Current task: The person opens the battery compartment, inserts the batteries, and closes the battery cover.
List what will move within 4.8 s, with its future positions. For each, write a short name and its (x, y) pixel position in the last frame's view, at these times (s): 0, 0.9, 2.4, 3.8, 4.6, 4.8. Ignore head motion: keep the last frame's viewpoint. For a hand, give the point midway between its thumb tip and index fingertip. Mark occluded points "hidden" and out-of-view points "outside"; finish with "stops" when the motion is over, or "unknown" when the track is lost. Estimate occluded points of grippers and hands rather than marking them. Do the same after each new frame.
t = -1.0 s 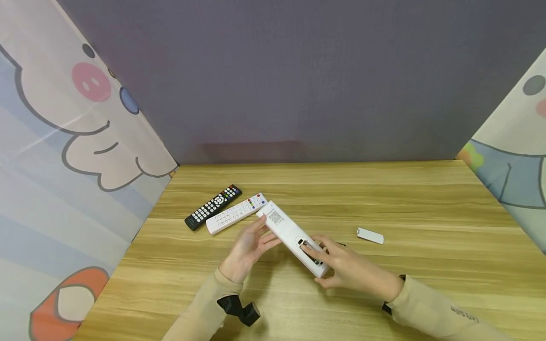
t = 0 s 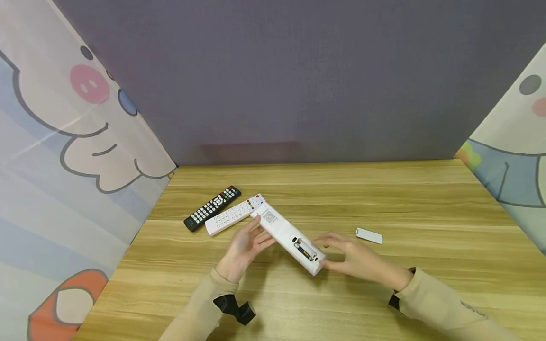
right hand: (318, 259) (334, 245) (335, 250) (332, 245) (330, 244) (328, 248)

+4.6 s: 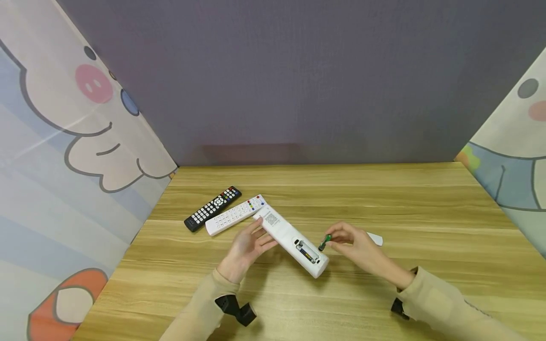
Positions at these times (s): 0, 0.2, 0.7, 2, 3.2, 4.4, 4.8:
green battery: (325, 242) (322, 245) (318, 250) stops
right hand: (329, 244) (328, 249) (325, 260) stops

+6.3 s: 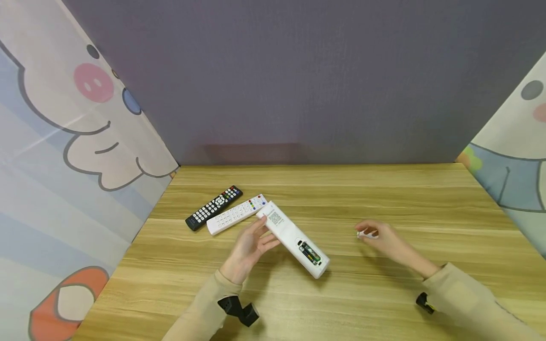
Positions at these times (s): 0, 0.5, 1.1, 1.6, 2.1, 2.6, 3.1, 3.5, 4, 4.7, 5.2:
white battery cover: (369, 235) (370, 234) (368, 235) (368, 234) (365, 235) (360, 238) (350, 239) (341, 240) (332, 243) (325, 245) (322, 247)
right hand: (361, 235) (368, 237) (366, 238) (365, 237) (362, 237) (356, 235) (348, 235) (338, 237) (331, 239) (322, 244) (319, 247)

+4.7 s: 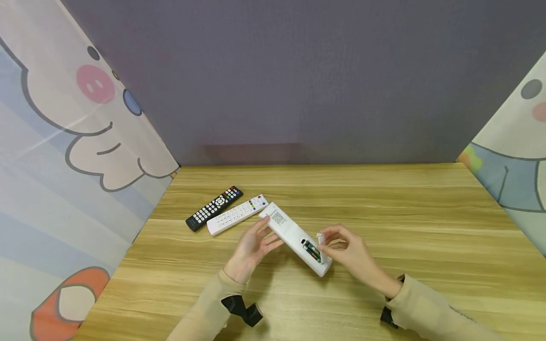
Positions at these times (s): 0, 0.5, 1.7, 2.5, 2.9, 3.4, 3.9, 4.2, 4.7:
white battery cover: (323, 246) (320, 248) (316, 252) (315, 254) (315, 253) (318, 250) hidden hidden hidden
right hand: (321, 244) (318, 247) (311, 257) (312, 269) (312, 267) stops

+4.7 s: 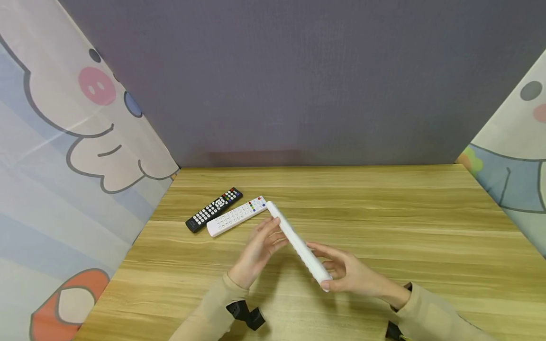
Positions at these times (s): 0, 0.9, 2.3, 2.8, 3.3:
white remote control with QR code: (299, 244) (283, 244) (262, 229) (255, 232) (252, 232)
left hand: (279, 225) (270, 218) (271, 231) stops
right hand: (315, 269) (319, 276) (355, 244) (361, 239) (362, 240)

